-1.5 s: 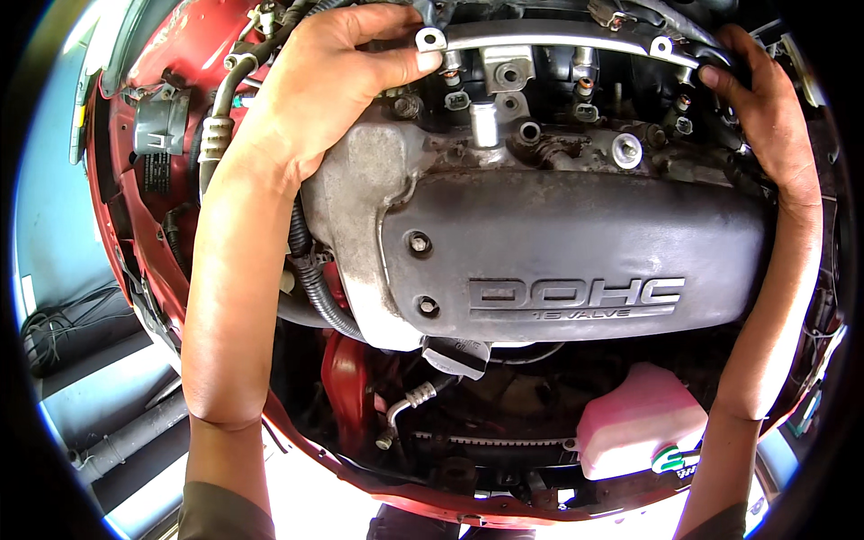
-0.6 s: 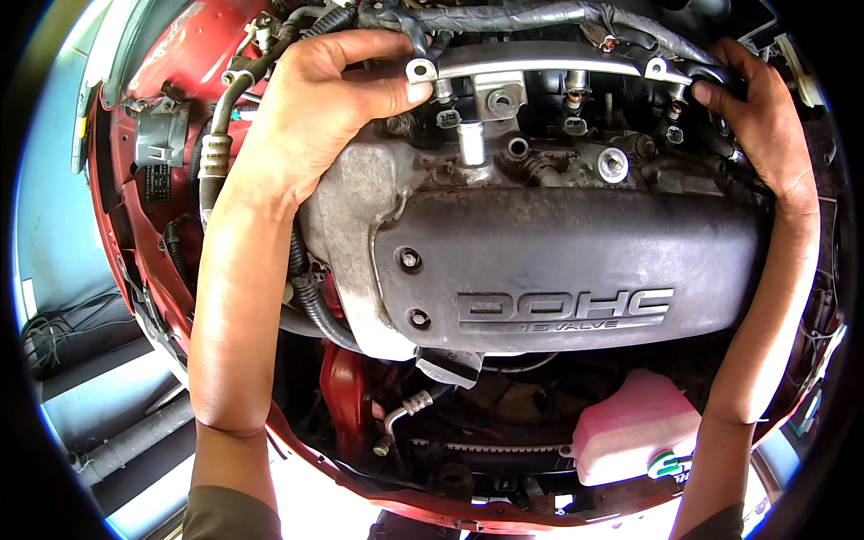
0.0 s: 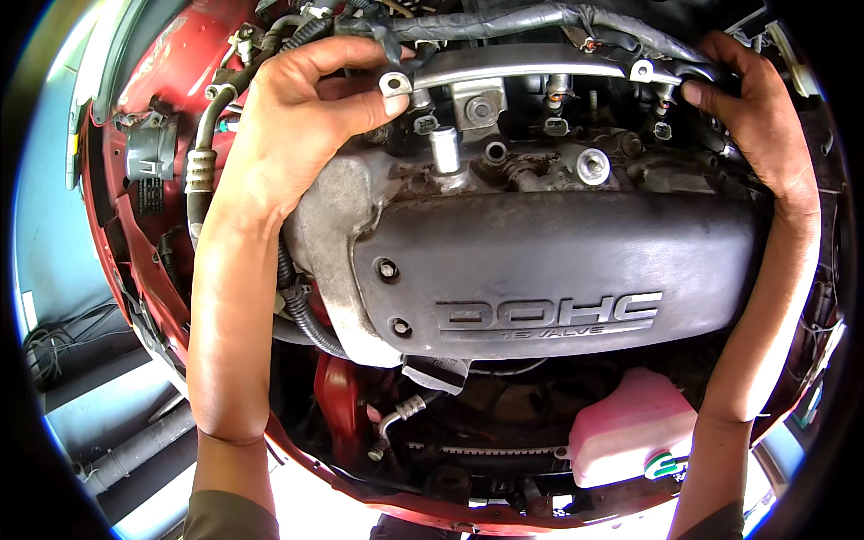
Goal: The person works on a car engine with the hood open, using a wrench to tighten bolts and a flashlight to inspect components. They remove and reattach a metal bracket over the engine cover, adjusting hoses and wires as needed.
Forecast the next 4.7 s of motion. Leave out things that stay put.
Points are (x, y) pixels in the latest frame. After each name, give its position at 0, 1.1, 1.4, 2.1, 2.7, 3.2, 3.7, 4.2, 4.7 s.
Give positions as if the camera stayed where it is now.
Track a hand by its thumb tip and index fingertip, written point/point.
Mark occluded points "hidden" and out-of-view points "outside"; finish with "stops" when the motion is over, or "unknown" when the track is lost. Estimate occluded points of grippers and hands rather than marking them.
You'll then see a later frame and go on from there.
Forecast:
silver metal fuel rail: (537, 62) (539, 66) (539, 67) (543, 52) (538, 45) (551, 43) (561, 34) (589, 29) (588, 30)
left hand: (401, 102)/(404, 56) (392, 107)/(386, 72) (374, 111)/(395, 58) (372, 88)/(377, 55) (371, 41)/(383, 31) (363, 46)/(367, 37) (400, 41)/(405, 33) (416, 25)/(416, 15) (413, 28)/(415, 17)
right hand: (692, 86)/(699, 43) (696, 95)/(705, 58) (695, 91)/(704, 54) (686, 81)/(695, 49) (686, 89)/(699, 60) (705, 98)/(695, 55) (545, 127)/(561, 129) (573, 145)/(582, 132) (575, 156)/(578, 128)

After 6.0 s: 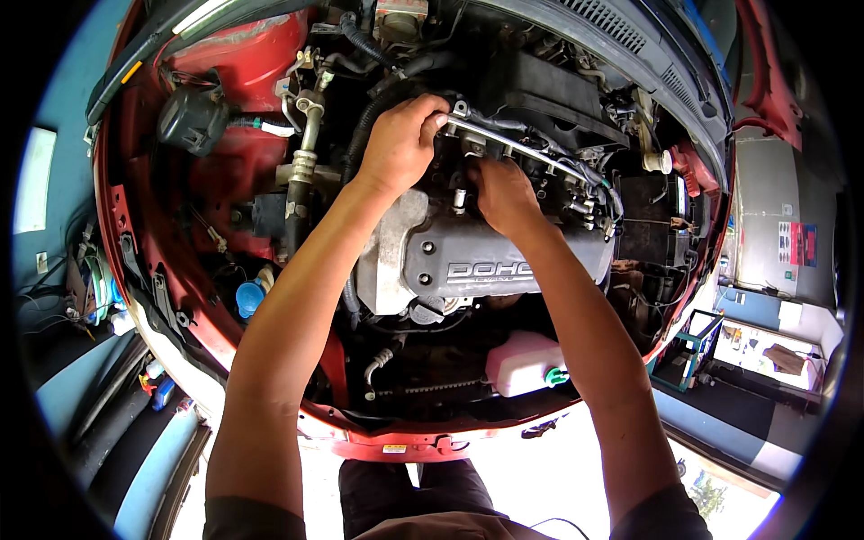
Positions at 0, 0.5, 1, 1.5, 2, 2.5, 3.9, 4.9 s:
silver metal fuel rail: (521, 147) (523, 148) (522, 147) (518, 147) (507, 135) (525, 145) (508, 148) (520, 153)
left hand: (442, 116)/(443, 108) (436, 115)/(436, 110) (438, 117)/(439, 109) (431, 116)/(433, 108) (419, 101)/(418, 92) (434, 104)/(434, 95) (359, 115)/(363, 97) (361, 123)/(371, 92)
right hand: (479, 181)/(477, 171) (457, 183)/(465, 175) (451, 184)/(472, 176) (448, 183)/(469, 174) (446, 176)/(463, 161) (472, 185)/(482, 161) (600, 175)/(583, 163) (612, 190)/(600, 165)

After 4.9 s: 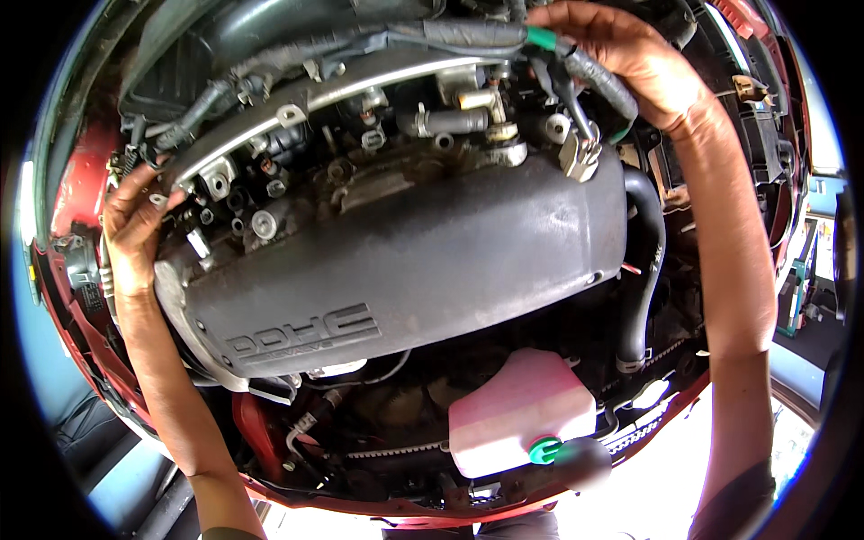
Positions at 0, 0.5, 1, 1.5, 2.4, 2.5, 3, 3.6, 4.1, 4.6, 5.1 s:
left hand: (150, 201)/(151, 162) (161, 176)/(168, 150) (155, 175)/(166, 144) (171, 200)/(179, 150) (199, 201)/(192, 161) (202, 201)/(195, 161) (194, 202)/(187, 167) (203, 208)/(191, 160) (212, 194)/(206, 160) (209, 196)/(200, 182) (202, 194)/(195, 180)
right hand: (560, 52)/(522, 23) (561, 54)/(530, 23) (597, 86)/(531, 41) (536, 73)/(542, 44) (552, 84)/(550, 49) (568, 87)/(551, 46) (566, 88)/(541, 46) (577, 83)/(545, 41) (572, 75)/(547, 33) (574, 68)/(575, 35) (573, 79)/(568, 75)

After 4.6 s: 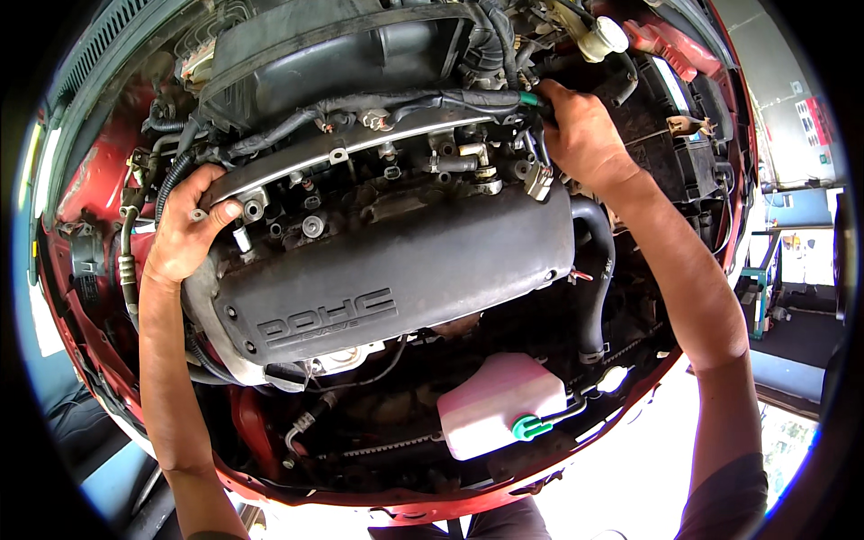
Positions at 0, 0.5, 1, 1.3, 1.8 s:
left hand: (239, 204)/(228, 191) (235, 200)/(225, 189) (224, 198)/(210, 188) (231, 202)/(215, 192) (239, 214)/(224, 194)
right hand: (537, 121)/(541, 94) (536, 130)/(533, 126) (515, 124)/(520, 109) (514, 133)/(517, 120) (511, 142)/(517, 126)

